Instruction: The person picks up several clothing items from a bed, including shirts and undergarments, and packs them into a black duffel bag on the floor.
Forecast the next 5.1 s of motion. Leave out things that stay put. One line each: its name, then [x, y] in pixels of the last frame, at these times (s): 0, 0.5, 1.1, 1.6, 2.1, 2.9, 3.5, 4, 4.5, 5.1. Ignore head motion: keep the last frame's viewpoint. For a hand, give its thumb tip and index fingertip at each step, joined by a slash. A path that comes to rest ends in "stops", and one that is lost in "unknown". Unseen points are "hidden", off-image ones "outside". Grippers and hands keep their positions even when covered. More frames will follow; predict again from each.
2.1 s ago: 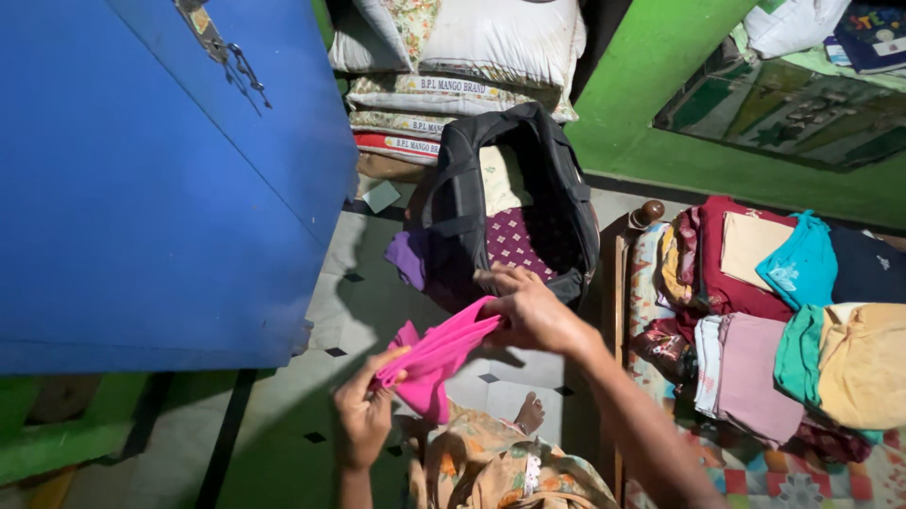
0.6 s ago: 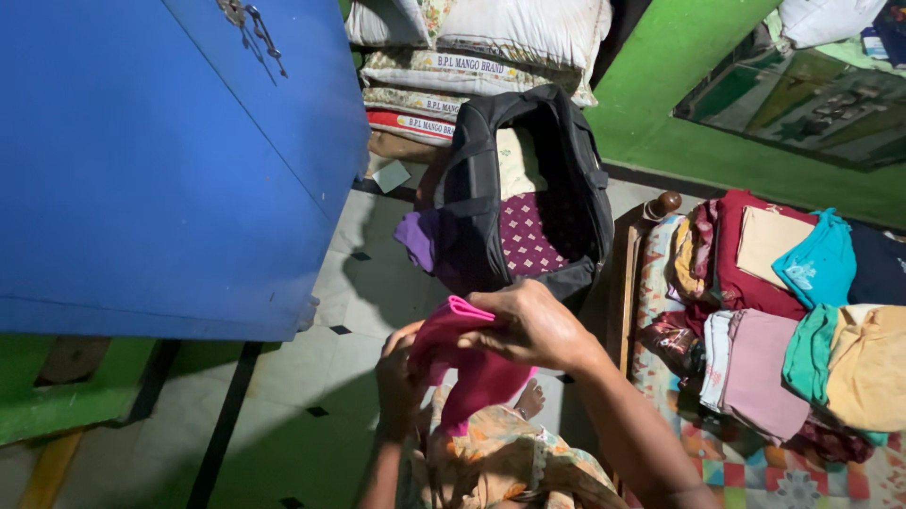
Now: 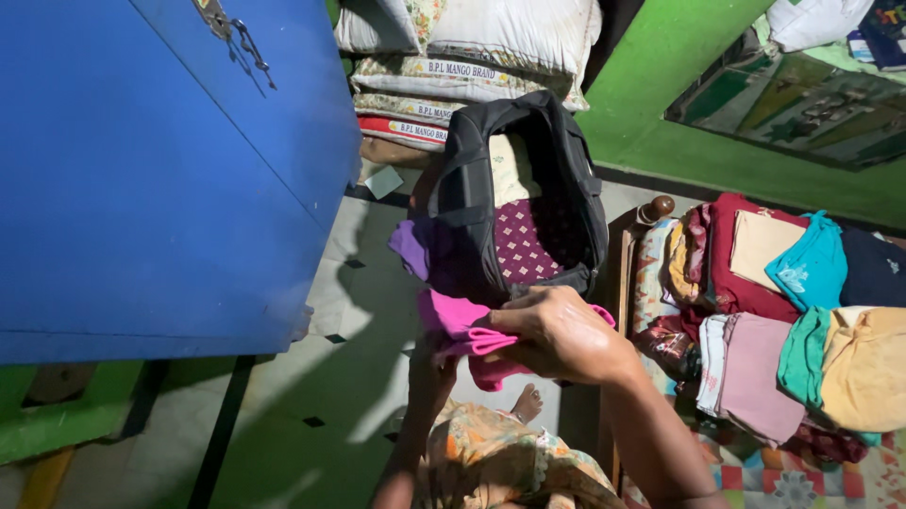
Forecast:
bright magenta garment: [474, 334] [515, 330] [547, 256] [469, 311] [498, 308] [488, 263] [496, 276] [422, 286] [426, 304] [424, 313]
left hand: [458, 350]/[455, 336] [449, 324]/[448, 313] [468, 336]/[461, 331] [432, 305]/[441, 289] [433, 340]/[435, 326] [445, 328]/[407, 289] [423, 317]/[402, 279] [381, 271]/[386, 258] [402, 341]/[414, 331] [380, 340]/[390, 331]
right hand: [504, 356]/[496, 331] [603, 316]/[561, 297] [652, 187]/[630, 157] [550, 275]/[516, 297] [567, 288]/[555, 272] [574, 270]/[573, 204] [559, 273]/[567, 192] [470, 237]/[466, 220] [467, 318]/[456, 303] [467, 300]/[458, 293]

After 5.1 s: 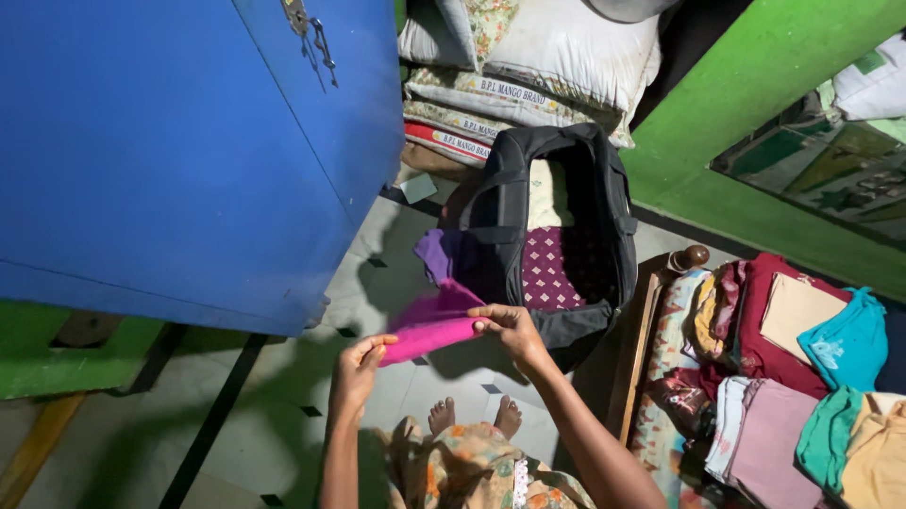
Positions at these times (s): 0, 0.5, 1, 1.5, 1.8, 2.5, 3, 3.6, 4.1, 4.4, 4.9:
bright magenta garment: [432, 328] [422, 320] [449, 350] [520, 300] [549, 308] [658, 383] [778, 380] [754, 341] [754, 341] [745, 344] [728, 348]
left hand: [385, 349]/[396, 342] [400, 339]/[395, 302] [434, 337]/[436, 322] [516, 407]/[488, 303] [525, 371]/[503, 318] [553, 395]/[583, 373] [704, 317]/[717, 310] [677, 349]/[699, 328] [683, 359]/[690, 348] [688, 331]/[687, 325] [712, 294]/[699, 295]
right hand: [477, 322]/[469, 314] [487, 330]/[490, 311] [496, 362]/[490, 338] [532, 304]/[522, 291] [571, 315]/[564, 299] [739, 396]/[726, 378] [863, 432]/[846, 415] [729, 467]/[729, 459] [731, 409]/[737, 399] [739, 373]/[745, 361] [744, 347]/[749, 338]

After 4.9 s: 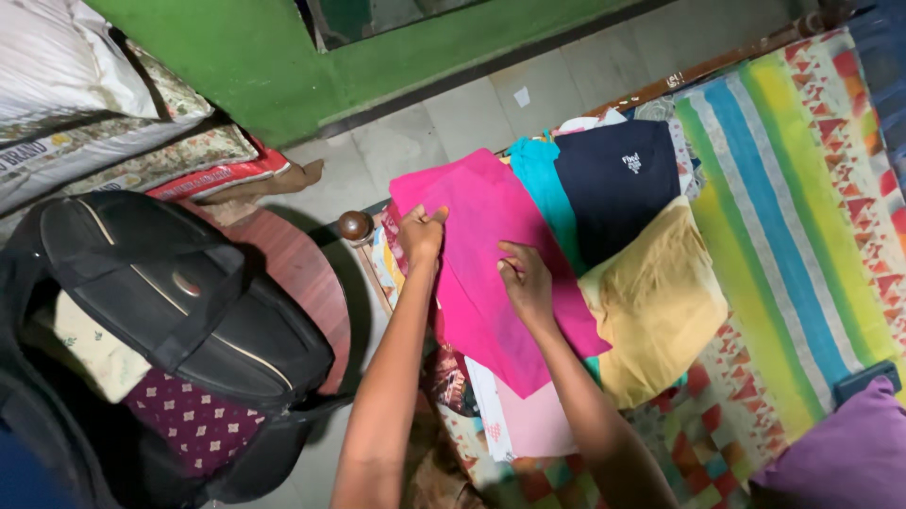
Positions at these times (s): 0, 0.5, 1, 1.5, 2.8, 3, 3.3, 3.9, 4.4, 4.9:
bright magenta garment: [494, 269] [489, 260] [488, 246] [492, 253] [475, 247] [476, 247] [479, 250] [498, 303] [480, 276] [472, 278]
left hand: [446, 209]/[431, 226] [442, 246]/[422, 220] [497, 381]/[500, 360] [510, 373]/[519, 339] [461, 361]/[421, 339] [452, 358]/[431, 336] [473, 371]/[446, 340] [460, 395]/[468, 377] [426, 264]/[397, 229] [413, 315]/[380, 289]
right hand: [502, 264]/[504, 245] [536, 284]/[535, 269] [570, 341]/[578, 329] [580, 338]/[586, 316] [550, 303]/[551, 299] [551, 296]/[560, 291] [549, 310]/[557, 299] [576, 356]/[577, 332] [538, 249]/[549, 225] [526, 292]/[549, 263]

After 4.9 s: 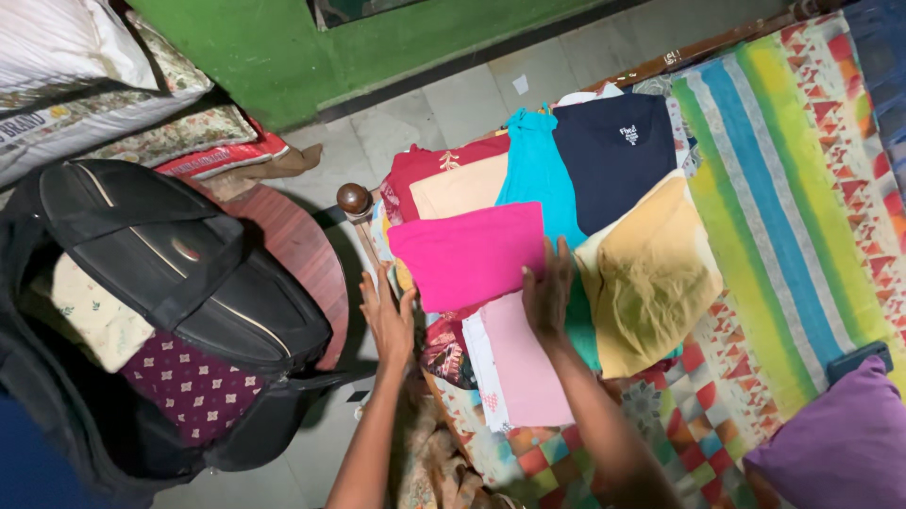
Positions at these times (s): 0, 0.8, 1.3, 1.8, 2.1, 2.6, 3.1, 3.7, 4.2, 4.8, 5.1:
bright magenta garment: [471, 254] [480, 284] [475, 300] [429, 401] [372, 444] [264, 451] [229, 359] [252, 274] [250, 280] [220, 277] [214, 270]
left hand: [412, 287]/[381, 262] [393, 306]/[421, 289] [436, 311]/[440, 302] [385, 432]/[384, 400] [329, 477]/[328, 446] [221, 483]/[225, 453] [183, 361]/[196, 339] [185, 228]/[182, 207] [221, 252]/[218, 242] [252, 293]/[205, 257] [250, 294]/[193, 259]
right hand: [524, 269]/[546, 241] [542, 316]/[530, 310] [518, 324]/[509, 307] [489, 399]/[477, 382] [428, 440]/[417, 417] [311, 446]/[313, 430] [272, 390]/[279, 374] [296, 299]/[310, 296] [237, 340]/[254, 308] [265, 293]/[258, 274] [260, 275]/[236, 258]

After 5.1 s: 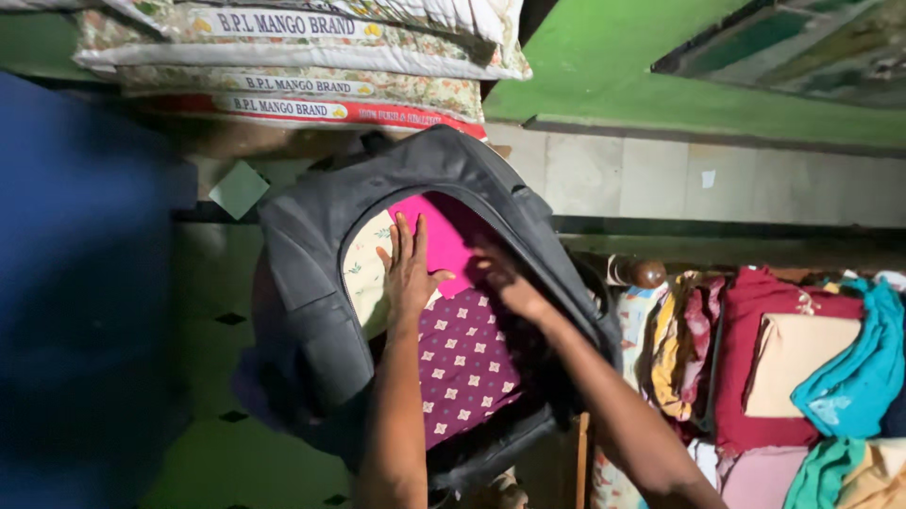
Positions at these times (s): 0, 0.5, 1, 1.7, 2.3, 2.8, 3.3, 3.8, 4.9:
bright magenta garment: [446, 245] [458, 248] [452, 258] [464, 255] [469, 261] [467, 259] [460, 250] [443, 238] [443, 238]
left hand: [452, 279]/[420, 218] [457, 289]/[424, 227] [429, 234]/[415, 217] [432, 210]/[416, 199] [428, 231]/[420, 231] [460, 221]/[436, 215] [451, 244]/[434, 221] [449, 283]/[415, 250] outside
right hand: [492, 274]/[474, 243] [469, 217]/[448, 200] [470, 271]/[428, 220] [474, 289]/[435, 235] [476, 287]/[439, 260] [473, 290]/[444, 267] [470, 288]/[446, 264] [463, 307]/[446, 261] outside

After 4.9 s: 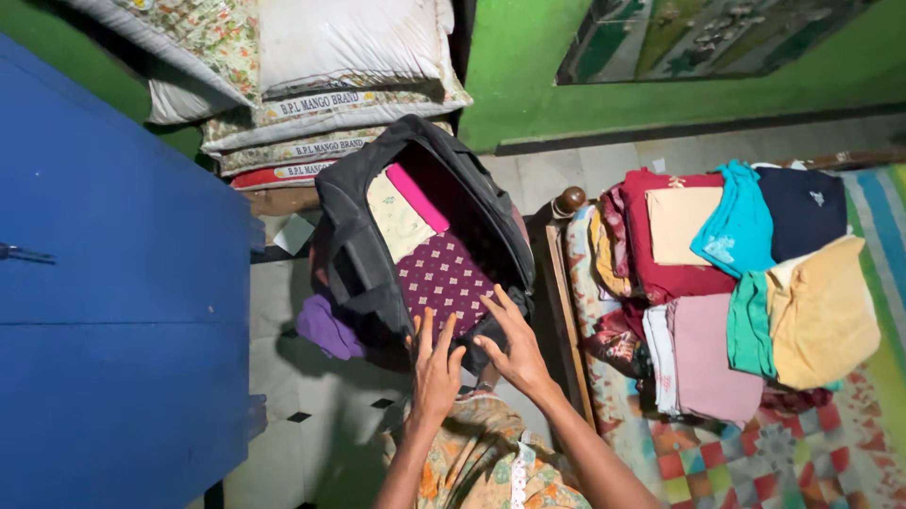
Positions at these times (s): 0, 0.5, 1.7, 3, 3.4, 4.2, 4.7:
pale pink garment: [712, 358] [712, 358] [687, 353] [523, 413] [479, 397] outside outside
left hand: [462, 348]/[454, 316] [525, 354]/[523, 320] [643, 351]/[649, 357] [458, 381]/[458, 362] [388, 396]/[417, 381] outside/[325, 471] outside/[285, 491]
right hand: [477, 342]/[484, 296] [547, 349]/[559, 310] [657, 382]/[678, 352] [546, 438]/[525, 410] [524, 406]/[507, 390] [395, 495]/[381, 392] [384, 493]/[370, 475]

